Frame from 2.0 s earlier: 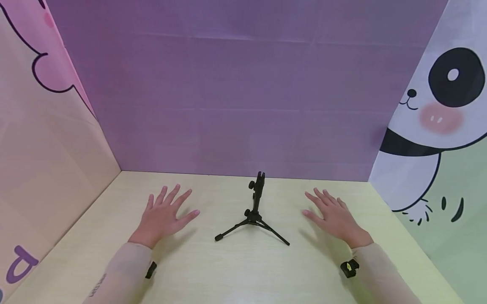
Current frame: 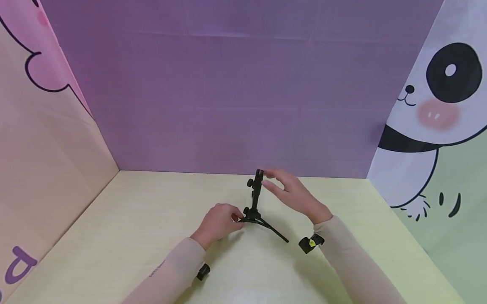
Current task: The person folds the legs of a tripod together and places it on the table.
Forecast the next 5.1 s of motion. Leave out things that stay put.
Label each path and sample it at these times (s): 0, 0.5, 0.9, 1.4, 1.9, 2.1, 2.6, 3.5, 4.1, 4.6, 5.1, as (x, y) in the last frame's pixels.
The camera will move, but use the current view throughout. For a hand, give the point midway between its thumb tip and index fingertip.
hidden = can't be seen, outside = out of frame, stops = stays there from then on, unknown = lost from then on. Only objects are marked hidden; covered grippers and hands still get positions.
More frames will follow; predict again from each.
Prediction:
left hand: (237, 221) (238, 220) (238, 221) (238, 221) (238, 220) (238, 220) (238, 219) (239, 214) (239, 212) (240, 210) (241, 208)

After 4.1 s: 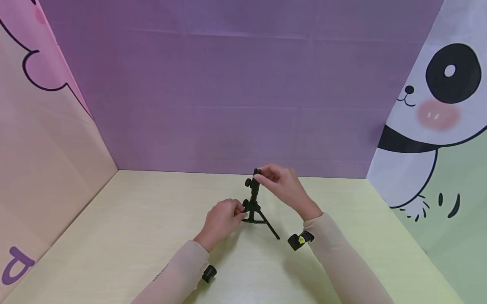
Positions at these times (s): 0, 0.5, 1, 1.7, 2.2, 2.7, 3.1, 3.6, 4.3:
left hand: (239, 212) (239, 211) (240, 209) (241, 207) (243, 204) (242, 205) (241, 205) (239, 202) (239, 185)
right hand: (248, 175) (249, 175) (249, 175) (250, 175) (250, 175) (250, 174) (250, 173) (254, 175) (261, 190)

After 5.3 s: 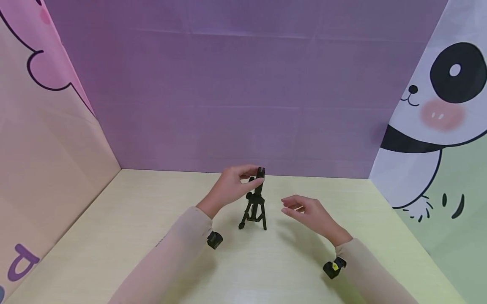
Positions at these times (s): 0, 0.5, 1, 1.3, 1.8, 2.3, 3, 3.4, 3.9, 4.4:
right hand: (273, 205) (273, 206) (274, 209) (274, 210) (270, 211) (258, 212) stops

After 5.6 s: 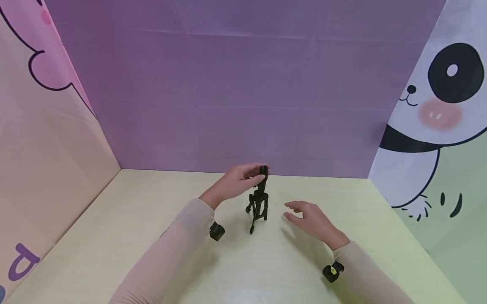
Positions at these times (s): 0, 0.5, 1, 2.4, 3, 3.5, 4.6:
right hand: (277, 208) (280, 208) (282, 209) (277, 211) (259, 211) stops

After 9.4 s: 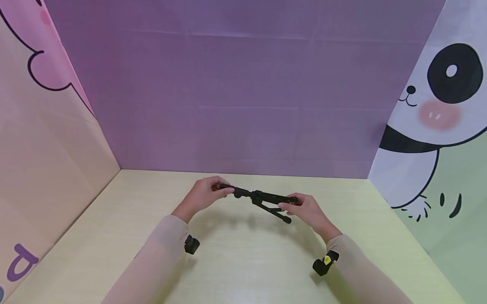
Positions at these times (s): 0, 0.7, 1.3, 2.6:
small black tripod: (259, 198) (258, 203) (258, 208) (257, 215)
left hand: (227, 189) (224, 200) (225, 206) (225, 213)
right hand: (274, 201) (275, 204) (275, 211) (275, 216)

